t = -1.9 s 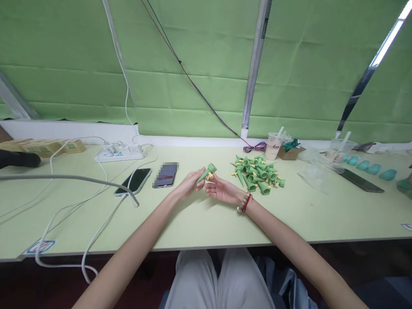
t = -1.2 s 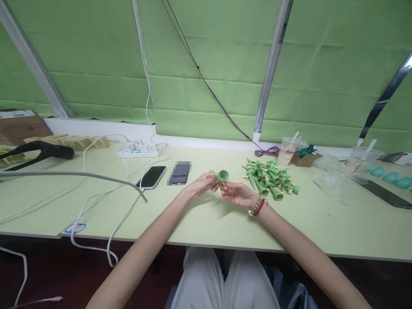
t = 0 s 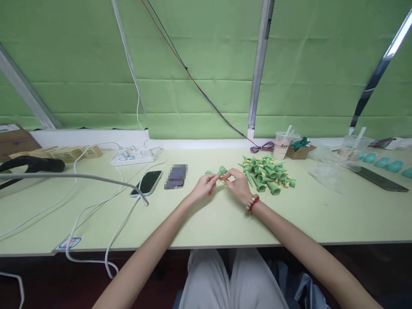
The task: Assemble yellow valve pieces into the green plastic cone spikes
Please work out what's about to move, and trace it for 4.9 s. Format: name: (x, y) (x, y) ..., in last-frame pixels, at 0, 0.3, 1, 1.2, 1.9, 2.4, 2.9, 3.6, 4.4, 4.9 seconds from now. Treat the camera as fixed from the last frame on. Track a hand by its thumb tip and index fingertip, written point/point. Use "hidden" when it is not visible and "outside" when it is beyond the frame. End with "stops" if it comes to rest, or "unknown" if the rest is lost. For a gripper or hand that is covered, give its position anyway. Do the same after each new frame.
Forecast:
right hand: (223, 178)/(226, 182) (223, 173)/(219, 178) (223, 182)/(222, 188) (219, 182)/(218, 184) (222, 181)/(226, 183) (224, 174)/(222, 181) (221, 180)/(223, 184) (223, 176)/(219, 180) (221, 180)/(220, 185) (221, 175)/(215, 181)

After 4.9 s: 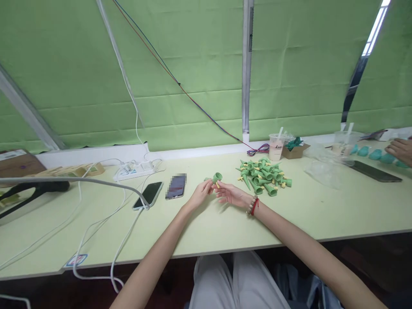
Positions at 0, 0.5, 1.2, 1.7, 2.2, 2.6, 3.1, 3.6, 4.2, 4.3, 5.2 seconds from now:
right hand: (218, 182)/(213, 187) (217, 186)/(223, 188) (217, 184)/(218, 188) (218, 183)/(221, 188) (219, 187)/(218, 188) (217, 185)/(221, 185) (218, 186)/(223, 188) (220, 182)/(216, 187) (220, 188)/(221, 192) (220, 189)/(225, 195) (219, 190)/(226, 189)

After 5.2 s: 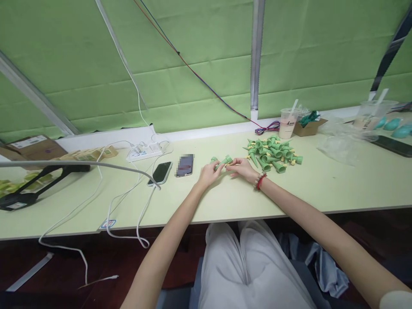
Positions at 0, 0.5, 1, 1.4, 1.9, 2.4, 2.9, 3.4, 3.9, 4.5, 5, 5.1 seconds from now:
green plastic cone spike: (226, 160) (222, 155) (227, 158) (227, 159) (223, 157) (225, 160) (217, 155) (223, 158) (221, 156) (224, 156) stops
left hand: (224, 165)/(222, 169) (218, 162)/(219, 166) (224, 164)/(223, 170) (225, 165)/(226, 170) (220, 162)/(222, 165) (222, 165)/(220, 165) (216, 161)/(217, 161) (221, 163)/(221, 163) (220, 159)/(221, 162) (223, 159)/(223, 164) stops
right hand: (225, 167)/(231, 166) (228, 157)/(221, 165) (227, 166)/(225, 167) (228, 166)/(231, 167) (228, 161)/(224, 162) (225, 167)/(227, 167) (226, 158)/(225, 163) (224, 164)/(226, 168) (226, 159)/(226, 163) (224, 168)/(222, 169) (228, 159)/(222, 160) (228, 160)/(223, 160)

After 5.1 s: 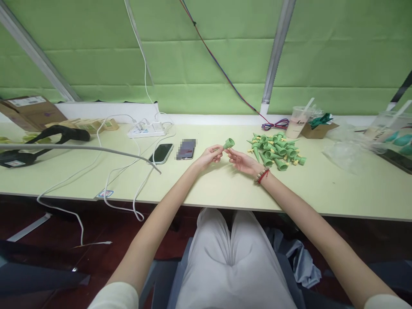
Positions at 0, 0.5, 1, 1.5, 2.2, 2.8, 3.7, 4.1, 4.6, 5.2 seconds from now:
left hand: (224, 147)/(225, 152) (223, 148)/(223, 155) (223, 149)/(221, 156) (222, 150)/(223, 157) (224, 151)/(223, 159) (222, 150)/(221, 157) (220, 148)/(220, 157) (221, 148)/(222, 157) (219, 147)/(218, 156) (221, 150)/(221, 155)
right hand: (230, 149)/(225, 149) (229, 151)/(224, 150) (227, 151)/(223, 156) (230, 149)/(225, 153) (225, 157)/(229, 157) (224, 153)/(229, 155) (223, 151)/(223, 155) (223, 151)/(227, 155) (226, 148)/(221, 152) (222, 154)/(229, 157)

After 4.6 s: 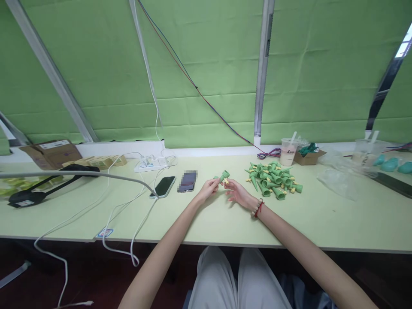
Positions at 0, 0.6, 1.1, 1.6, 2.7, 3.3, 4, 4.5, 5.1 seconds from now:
green plastic cone spike: (223, 176) (225, 180) (222, 177) (224, 179) (226, 179) (226, 178) (215, 177) (217, 180) (216, 182)
yellow valve piece: (226, 182) (227, 185) (225, 182) (228, 184) (228, 184) (229, 184) (210, 209) (213, 207) (229, 188)
left hand: (221, 178)/(220, 187) (223, 181)/(223, 186) (220, 180)/(222, 187) (223, 181)/(225, 187) (222, 181)/(223, 184) (223, 181)/(223, 184) (217, 180)/(216, 180) (216, 182)/(215, 182) (215, 187)/(215, 182)
right hand: (227, 179)/(223, 184) (224, 185)/(230, 188) (226, 181)/(223, 183) (224, 186)/(227, 186) (226, 185)/(229, 185) (230, 185)/(230, 186) (218, 197)/(218, 194) (215, 206)/(215, 207) (234, 192)/(229, 193)

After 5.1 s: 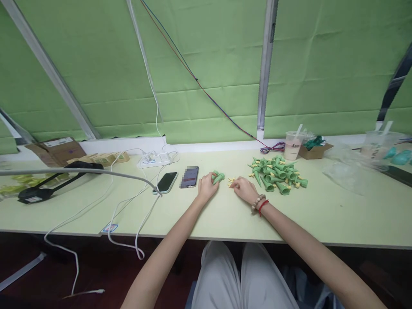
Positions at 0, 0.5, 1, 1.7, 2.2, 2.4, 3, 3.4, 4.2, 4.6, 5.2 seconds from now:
green cone spike with yellow valve: hidden hidden (256, 174) (242, 171) (228, 172) (224, 173) (226, 180) (217, 177) (210, 177) (204, 179) (216, 177)
left hand: (216, 182)/(217, 177) (215, 183)/(215, 179) (216, 179)/(215, 177) (220, 178)/(221, 176) (223, 175)/(222, 169) (223, 173)/(225, 173) (225, 173)/(229, 171) (217, 166)/(222, 168) (210, 165)/(215, 167) (207, 164)/(214, 167) (212, 163)/(221, 168)
right hand: (236, 187)/(231, 188) (239, 183)/(238, 176) (254, 180)/(251, 182) (248, 176)/(243, 173) (238, 175)/(237, 171) (234, 176)/(234, 173) (231, 173)/(230, 175) (239, 257)/(230, 260) unknown

